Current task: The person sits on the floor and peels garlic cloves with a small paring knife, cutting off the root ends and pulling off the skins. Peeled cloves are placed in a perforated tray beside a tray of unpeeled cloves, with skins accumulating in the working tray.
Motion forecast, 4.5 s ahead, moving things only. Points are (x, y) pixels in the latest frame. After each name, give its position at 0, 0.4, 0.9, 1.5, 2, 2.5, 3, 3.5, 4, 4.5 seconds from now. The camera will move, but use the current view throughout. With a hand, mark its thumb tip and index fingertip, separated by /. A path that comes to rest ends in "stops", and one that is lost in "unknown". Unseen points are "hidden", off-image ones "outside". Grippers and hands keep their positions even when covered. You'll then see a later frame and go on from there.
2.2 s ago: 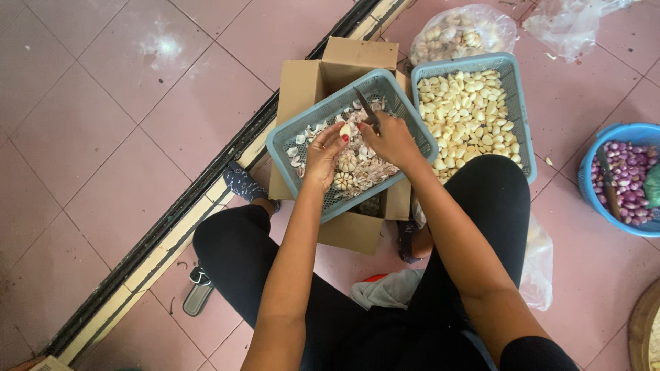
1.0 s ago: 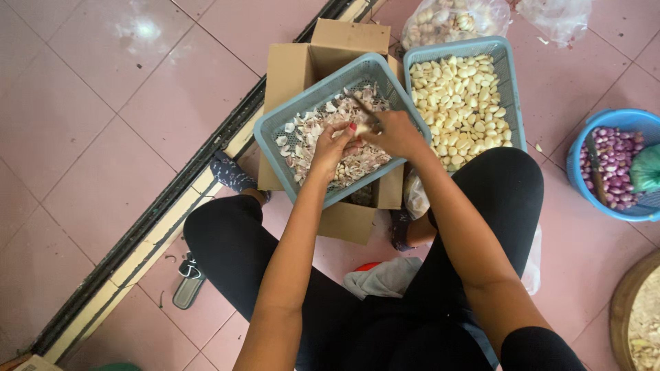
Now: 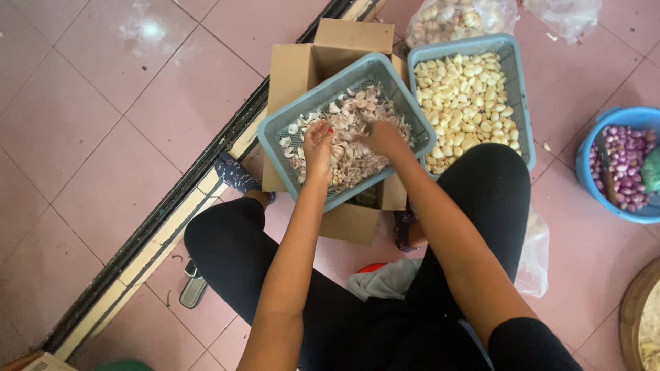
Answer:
small paring knife: (371, 131) (381, 101) (368, 110) (356, 119) (358, 114) (358, 118) (358, 123) (370, 108) (391, 107) (357, 120)
left hand: (331, 130)/(323, 119) (323, 125)/(314, 114) (350, 125)/(345, 107) (341, 118)/(340, 111) (344, 122)/(343, 115) (343, 123)/(345, 117) (340, 122)/(345, 115) (341, 119)/(346, 114) (342, 125)/(342, 117) (342, 122)/(340, 111)
right hand: (353, 137)/(363, 129) (368, 105)/(370, 96) (353, 126)/(354, 123) (354, 126)/(361, 102) (357, 127)/(364, 111) (356, 128)/(363, 115) (354, 133)/(359, 119) (366, 118)/(373, 86) (378, 110)/(385, 98) (356, 129)/(360, 113)

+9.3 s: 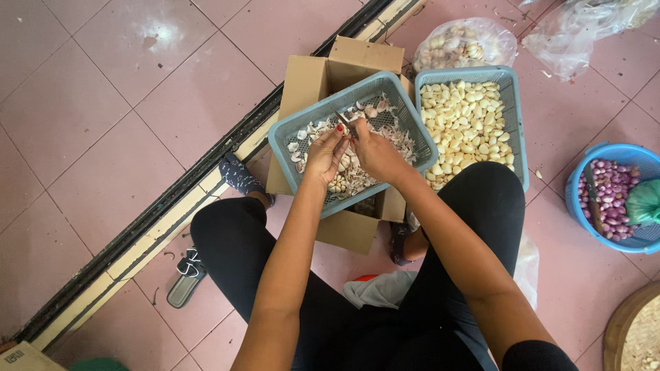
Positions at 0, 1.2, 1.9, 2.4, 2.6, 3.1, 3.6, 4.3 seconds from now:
small paring knife: (355, 133) (357, 129) (375, 125) (374, 124) (364, 131) (361, 130) (364, 130) (367, 127)
left hand: (339, 128)/(343, 127) (340, 130)/(342, 123) (351, 133)/(356, 125) (348, 133)/(350, 122) (344, 130)/(343, 119) (346, 129)/(343, 123) (351, 132)/(348, 127) (352, 138)/(349, 120)
right hand: (353, 143)/(359, 126) (358, 141)/(362, 126) (377, 132)/(377, 119) (372, 133)/(378, 119) (361, 141)/(365, 124) (362, 139)/(360, 118) (363, 136)/(362, 121) (366, 134)/(368, 123)

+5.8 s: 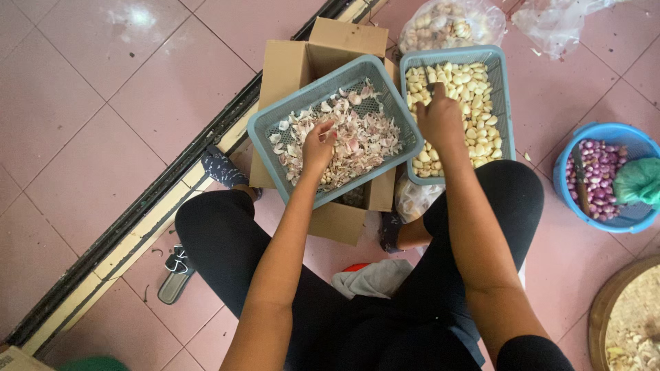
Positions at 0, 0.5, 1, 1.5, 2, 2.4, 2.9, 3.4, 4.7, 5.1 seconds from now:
small paring knife: (432, 97) (387, 99) (380, 108) (394, 95) (374, 86) (362, 98) (362, 109) (382, 110) (351, 111) (348, 110)
garlic clove: hidden hidden hidden hidden (336, 122) (337, 108) (341, 124) (329, 108) (337, 105) (339, 108)
left hand: (335, 133)/(334, 123) (333, 128)/(340, 114) (338, 131)/(341, 122) (353, 168)/(370, 154) (348, 124)/(339, 110) (329, 104)/(338, 100) (350, 134)/(343, 121) (332, 110)/(332, 95) (335, 106)/(340, 98) (335, 104)/(344, 100)
right hand: (420, 102)/(435, 87) (378, 110)/(388, 92) (376, 117)/(382, 99) (387, 103)/(397, 87) (364, 93)/(380, 79) (348, 103)/(346, 102) (340, 116)/(349, 129) (359, 129)/(384, 128) (349, 117)/(351, 105) (347, 118)/(351, 109)

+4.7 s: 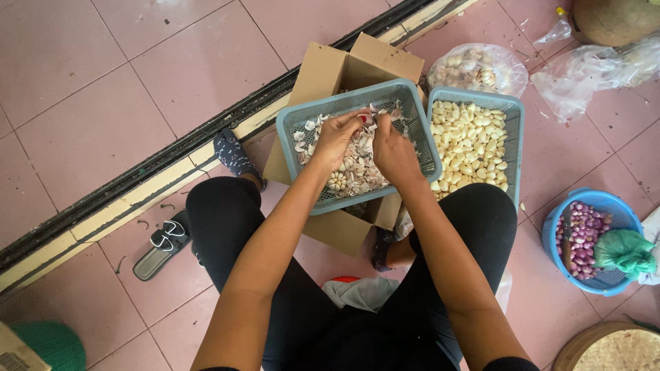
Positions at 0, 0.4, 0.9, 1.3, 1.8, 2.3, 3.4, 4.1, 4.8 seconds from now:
small paring knife: (379, 127) (377, 126) (398, 121) (400, 130) (374, 128) (371, 132) (411, 123) (373, 128) (374, 131)
garlic clove: (366, 118) (367, 121) (373, 131) (361, 123) (363, 117) (358, 123) (376, 139) (362, 119) (361, 122)
left hand: (363, 119)/(368, 113) (363, 117)/(372, 115) (373, 128)/(381, 116) (360, 125)/(366, 113) (358, 119)/(362, 112) (355, 124)/(358, 116) (371, 141)/(379, 124) (358, 121)/(362, 112) (358, 122)/(362, 111)
right hand: (377, 132)/(381, 122) (374, 133)/(380, 125) (396, 126)/(399, 114) (384, 139)/(397, 131) (368, 135)/(375, 117) (367, 135)/(370, 124) (406, 130)/(415, 109) (368, 137)/(372, 116) (372, 139)/(377, 119)

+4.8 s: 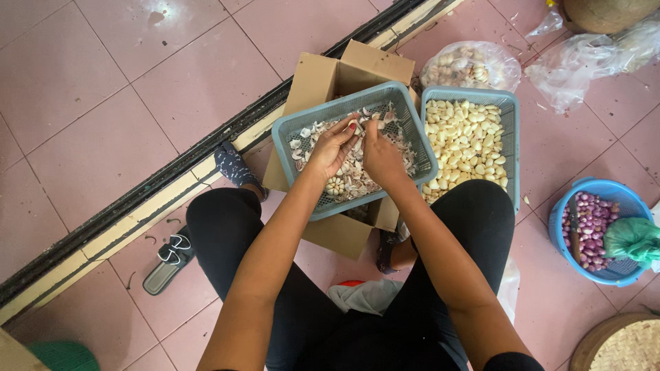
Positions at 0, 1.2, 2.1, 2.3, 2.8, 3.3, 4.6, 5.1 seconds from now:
small paring knife: (368, 134) (368, 133) (377, 129) (395, 124) (371, 132) (367, 135) (382, 129) (380, 129)
garlic clove: (356, 127) (356, 126) (362, 131) (366, 136) (354, 125) (356, 129) (362, 134) (361, 131)
left hand: (352, 127)/(357, 116) (350, 126)/(356, 120) (359, 131)/(364, 124) (363, 135)/(370, 127) (350, 126)/(351, 117) (350, 127)/(356, 122) (362, 143)/(363, 127) (360, 138)/(360, 125)
right hand: (367, 142)/(370, 122) (367, 143)/(371, 128) (379, 135)/(380, 126) (394, 129)/(394, 120) (367, 141)/(371, 125) (368, 143)/(368, 129) (379, 136)/(379, 119) (373, 134)/(378, 124)

